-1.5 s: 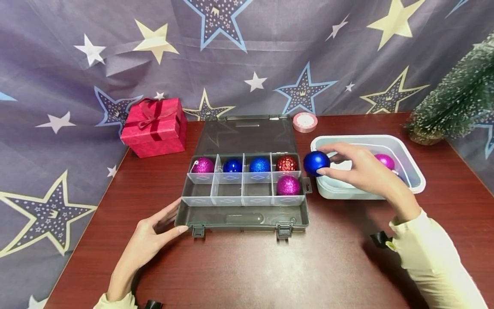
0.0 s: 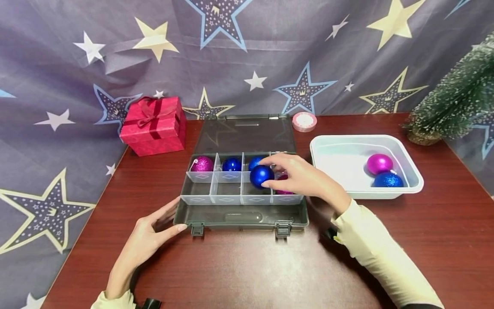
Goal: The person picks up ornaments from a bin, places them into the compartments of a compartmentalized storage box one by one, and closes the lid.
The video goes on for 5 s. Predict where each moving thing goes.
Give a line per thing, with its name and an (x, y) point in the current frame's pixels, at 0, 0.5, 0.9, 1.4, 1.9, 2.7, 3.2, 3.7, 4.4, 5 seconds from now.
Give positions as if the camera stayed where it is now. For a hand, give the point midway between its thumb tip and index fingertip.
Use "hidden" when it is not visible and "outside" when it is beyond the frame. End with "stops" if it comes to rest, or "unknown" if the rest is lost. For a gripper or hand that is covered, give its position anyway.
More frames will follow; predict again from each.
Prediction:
smooth blue ball ornament: (262, 177) (254, 187) stops
smooth magenta ball ornament: (380, 164) (380, 164) (380, 164) (380, 164) (380, 164) (376, 160) (375, 157) (365, 162) (344, 156) (317, 156)
right hand: (257, 175) (260, 174) (284, 168) (327, 160) (358, 160) (366, 159) (364, 157) (358, 160) (338, 156) (313, 156)

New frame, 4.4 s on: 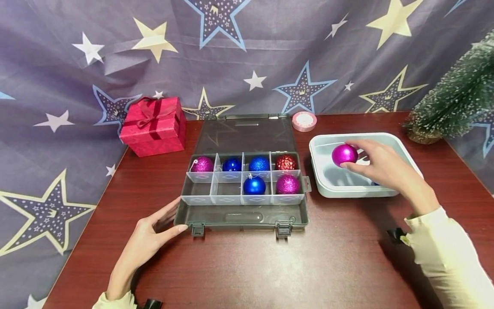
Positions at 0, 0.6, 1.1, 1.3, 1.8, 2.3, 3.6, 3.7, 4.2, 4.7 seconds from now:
smooth magenta ball ornament: (344, 155) (317, 156) (299, 158) (291, 160) (270, 165) (252, 165) (227, 186) stops
right hand: (338, 155) (313, 155) (294, 158) (286, 160) (264, 165) (246, 164) (222, 169) (224, 169) (256, 162) (304, 158)

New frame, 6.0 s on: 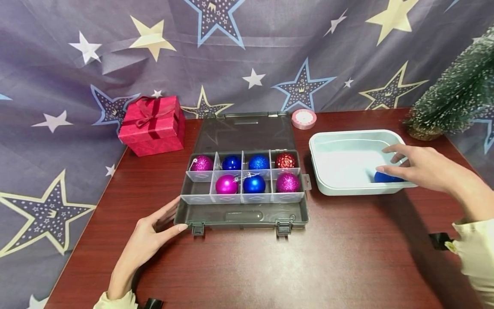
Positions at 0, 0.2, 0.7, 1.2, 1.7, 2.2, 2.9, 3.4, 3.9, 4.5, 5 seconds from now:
glittery blue ball ornament: (387, 176) (387, 176) (378, 175) (363, 174) (356, 166) (345, 155) (310, 149) (287, 152) (270, 156) (252, 161) (241, 161)
right hand: (373, 159) (373, 159) (370, 164) (356, 170) (349, 162) (340, 153) (306, 148) (282, 150) (266, 154) (247, 158) (235, 159)

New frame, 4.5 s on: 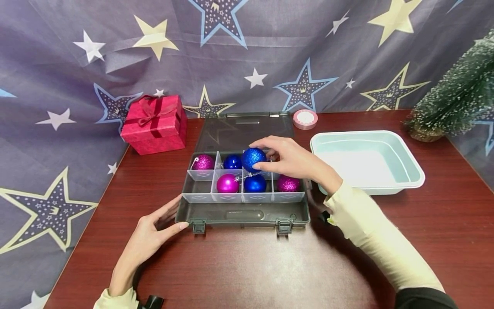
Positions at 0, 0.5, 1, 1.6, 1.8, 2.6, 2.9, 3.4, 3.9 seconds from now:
glittery blue ball ornament: (254, 160) (243, 160) (233, 161) (217, 166) (211, 168) (200, 172) (202, 185) stops
right hand: (248, 157) (237, 158) (227, 159) (210, 165) (204, 167) (193, 170) (193, 169) (221, 150) (267, 124)

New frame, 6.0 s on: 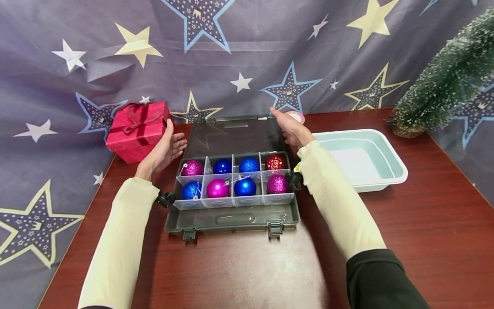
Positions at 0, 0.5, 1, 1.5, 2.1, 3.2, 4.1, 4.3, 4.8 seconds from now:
translucent gray storage box lid: (234, 136) (234, 136) (234, 136) (233, 131) (232, 127) (230, 118) (223, 128) (224, 137) (226, 166)
left hand: (174, 128) (175, 128) (173, 126) (170, 123) (165, 123) (158, 125) (150, 138) (149, 148) (151, 179)
right hand: (268, 117) (269, 116) (270, 113) (269, 110) (266, 106) (277, 105) (286, 127) (288, 134) (291, 162)

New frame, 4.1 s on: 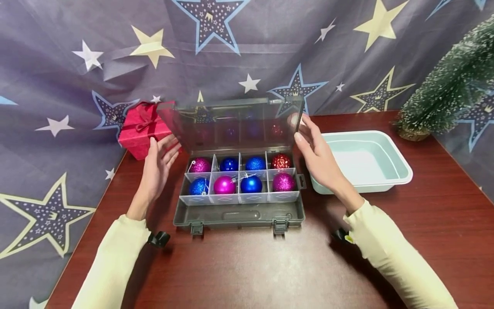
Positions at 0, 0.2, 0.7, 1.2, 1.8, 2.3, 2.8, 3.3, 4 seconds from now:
translucent gray storage box lid: (234, 125) (235, 134) (235, 162) (237, 176) (238, 185) stops
left hand: (162, 135) (161, 144) (163, 174) (171, 184) (175, 198) (177, 204) (179, 208) (182, 214) (183, 210)
right hand: (293, 126) (295, 133) (297, 161) (294, 181) (293, 197) (291, 203) (291, 205) (288, 208) (284, 206)

